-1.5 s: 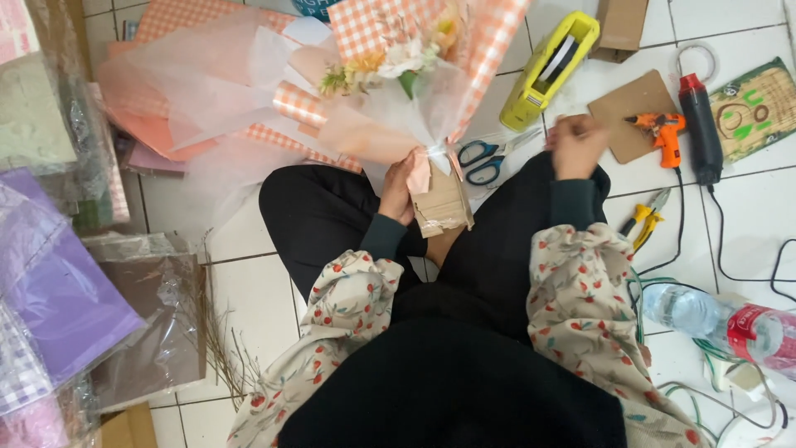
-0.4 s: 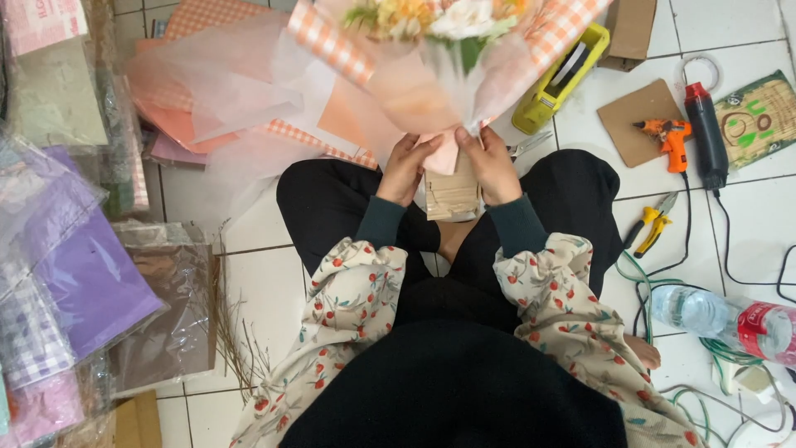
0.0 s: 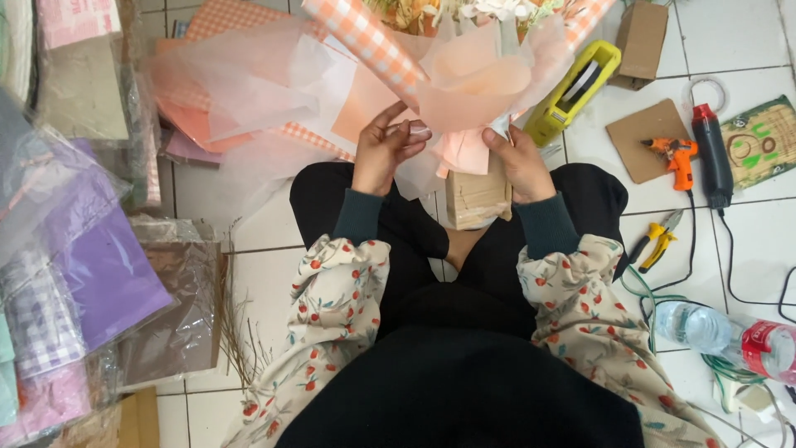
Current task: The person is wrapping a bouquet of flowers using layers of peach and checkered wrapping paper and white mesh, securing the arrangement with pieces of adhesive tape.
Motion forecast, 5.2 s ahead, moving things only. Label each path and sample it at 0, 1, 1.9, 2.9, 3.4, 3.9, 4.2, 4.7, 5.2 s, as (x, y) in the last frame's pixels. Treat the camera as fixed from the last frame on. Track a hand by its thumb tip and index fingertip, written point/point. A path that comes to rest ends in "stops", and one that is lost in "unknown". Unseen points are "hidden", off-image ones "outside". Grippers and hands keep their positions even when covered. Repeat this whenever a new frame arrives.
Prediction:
flower bouquet in peach checkered wrapping: (475, 68) (470, 66) (477, 44) (465, 61) (448, 78) (459, 90) (447, 109) (441, 102) (467, 89)
translucent peach wrapping sheet: (371, 107) (371, 107) (371, 107) (371, 107) (371, 107) (371, 107) (371, 107) (371, 107) (394, 134)
left hand: (407, 121)/(406, 102) (411, 133)/(380, 94) (425, 130)/(373, 93) (424, 126)/(422, 121) (405, 132)/(407, 124) (433, 165)/(403, 143) (421, 135)/(414, 137) (388, 102)/(385, 103) (395, 164)/(384, 151)
right hand: (484, 123)/(481, 119) (447, 125)/(474, 107) (441, 130)/(465, 103) (462, 130)/(461, 124) (453, 145)/(464, 119) (455, 153)/(476, 123) (443, 156)/(465, 131) (442, 163)/(464, 145) (482, 146)/(496, 139)

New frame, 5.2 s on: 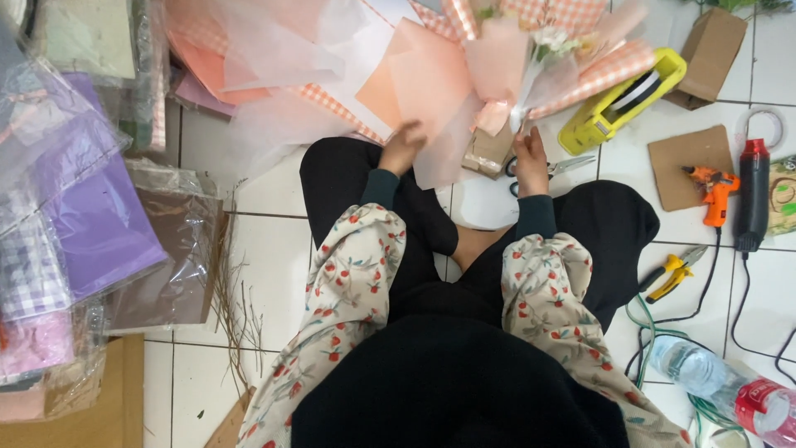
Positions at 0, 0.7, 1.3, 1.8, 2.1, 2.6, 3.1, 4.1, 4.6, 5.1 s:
flower bouquet in peach checkered wrapping: (522, 68) (559, 73) stops
translucent peach wrapping sheet: (433, 106) (440, 91) (488, 111) (506, 136) (516, 162) (506, 149) (494, 113) (497, 126) (465, 142) (458, 150)
left hand: (427, 137)/(417, 121) (434, 136)/(434, 122) (488, 197)/(487, 140) (477, 196)/(487, 200) (483, 213)/(493, 216) (469, 197)/(495, 192) (441, 129)/(471, 129) (482, 134)/(465, 130) (458, 150)/(449, 144) (455, 164)/(453, 155)
right hand: (521, 133)/(536, 128) (469, 167)/(463, 150) (518, 144)/(507, 150) (536, 132)/(538, 129) (511, 138)/(547, 116) (532, 144)/(541, 127) (467, 176)/(469, 176) (468, 169)/(460, 180) (449, 181)/(445, 193) (476, 151)/(465, 146)

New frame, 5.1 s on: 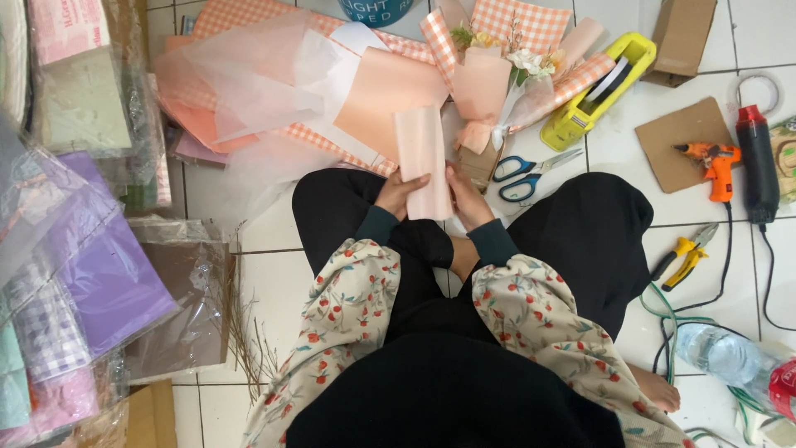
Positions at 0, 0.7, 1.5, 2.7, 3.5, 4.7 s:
flower bouquet in peach checkered wrapping: (501, 78) (501, 78) (501, 78) (501, 78) (501, 78) (509, 104)
translucent peach wrapping sheet: (423, 162) (452, 170) (450, 167) (455, 164) (452, 165) (553, 149)
left hand: (432, 174)/(430, 166) (437, 165)/(439, 162) (447, 176)/(439, 170) (440, 170)/(435, 172) (443, 168)/(441, 171) (482, 156)/(455, 152)
right hand: (446, 159)/(439, 155) (449, 166)/(451, 163) (452, 166)/(455, 160) (467, 159)/(465, 155) (469, 161)/(466, 153) (532, 172)/(541, 166)

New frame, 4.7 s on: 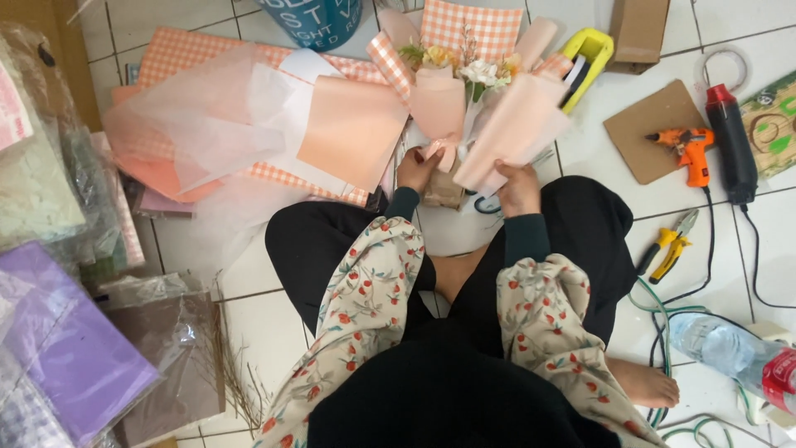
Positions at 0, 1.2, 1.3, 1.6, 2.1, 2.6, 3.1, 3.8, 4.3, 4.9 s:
flower bouquet in peach checkered wrapping: (460, 95) (423, 97) (427, 101) (432, 100) (433, 89) (433, 86) (433, 81) (426, 81) (395, 81) (386, 79)
translucent peach wrapping sheet: (514, 133) (463, 140) (460, 147) (463, 146) (467, 137) (468, 133) (465, 128) (463, 129) (439, 138) (443, 123)
left hand: (444, 149)/(419, 147) (402, 150)/(401, 147) (408, 154)/(409, 153) (408, 152)/(410, 159) (410, 154)/(417, 160) (415, 158)/(419, 164) (402, 144)/(398, 138) (382, 129)/(380, 136) (378, 114)/(370, 116) (414, 156)/(401, 146)
right hand: (495, 159)/(505, 152) (452, 164)/(459, 156) (452, 165)/(459, 157) (451, 165)/(455, 156) (462, 158)/(454, 152) (463, 150)/(455, 145) (462, 150)/(457, 141) (466, 151)/(459, 142) (447, 156)/(444, 141) (435, 147)/(462, 136)

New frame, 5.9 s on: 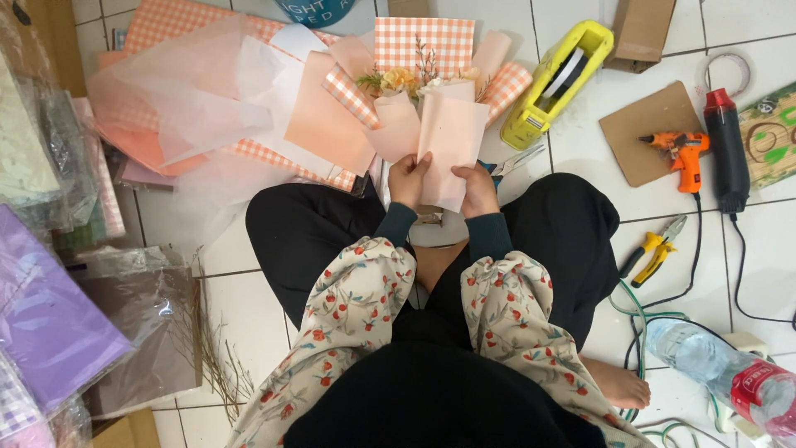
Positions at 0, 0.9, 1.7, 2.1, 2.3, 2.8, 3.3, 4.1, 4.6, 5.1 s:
translucent peach wrapping sheet: (450, 149) (431, 153) (450, 148) (459, 135) (452, 127) (442, 127) (443, 134) (438, 135) (427, 143) (431, 144)
left hand: (427, 154)/(426, 165) (411, 131)/(411, 142) (435, 151)/(428, 151) (435, 166)/(427, 159) (428, 161)/(423, 158) (415, 159)/(404, 157) (422, 150)/(418, 152) (435, 161)/(430, 155) (424, 133)/(420, 136) (429, 133)/(423, 135)
right hand: (449, 165)/(455, 156) (436, 162)/(435, 157) (456, 154)/(454, 153) (457, 149)/(460, 142) (446, 165)/(452, 156) (439, 155)/(442, 152) (439, 167)/(444, 161) (449, 160)/(449, 161) (452, 150)/(458, 150) (451, 154)/(460, 151)

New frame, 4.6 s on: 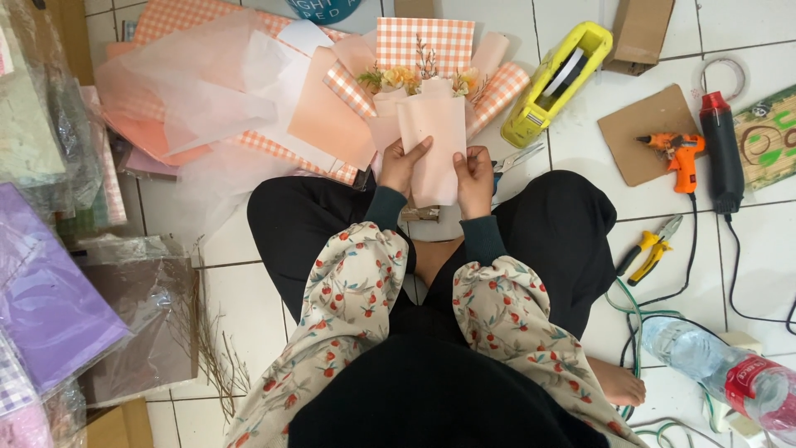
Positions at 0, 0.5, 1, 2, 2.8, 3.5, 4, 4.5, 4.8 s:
translucent peach wrapping sheet: (434, 144) (438, 146) (450, 129) (451, 127) (457, 125) (456, 127) (459, 125) (445, 137) (446, 137)
left hand: (431, 135)/(427, 138) (436, 135)/(430, 137) (433, 164)/(428, 160) (437, 190)/(437, 163) (442, 192)/(444, 159) (440, 197)/(445, 161) (445, 200)/(443, 162) stops
right hand: (459, 152)/(464, 152) (456, 157)/(465, 154) (447, 158)/(452, 154) (439, 163)/(443, 160) (446, 162)/(448, 166) (447, 170)/(449, 170) (452, 160)/(457, 156) (451, 161)/(455, 170) (452, 165)/(451, 165)

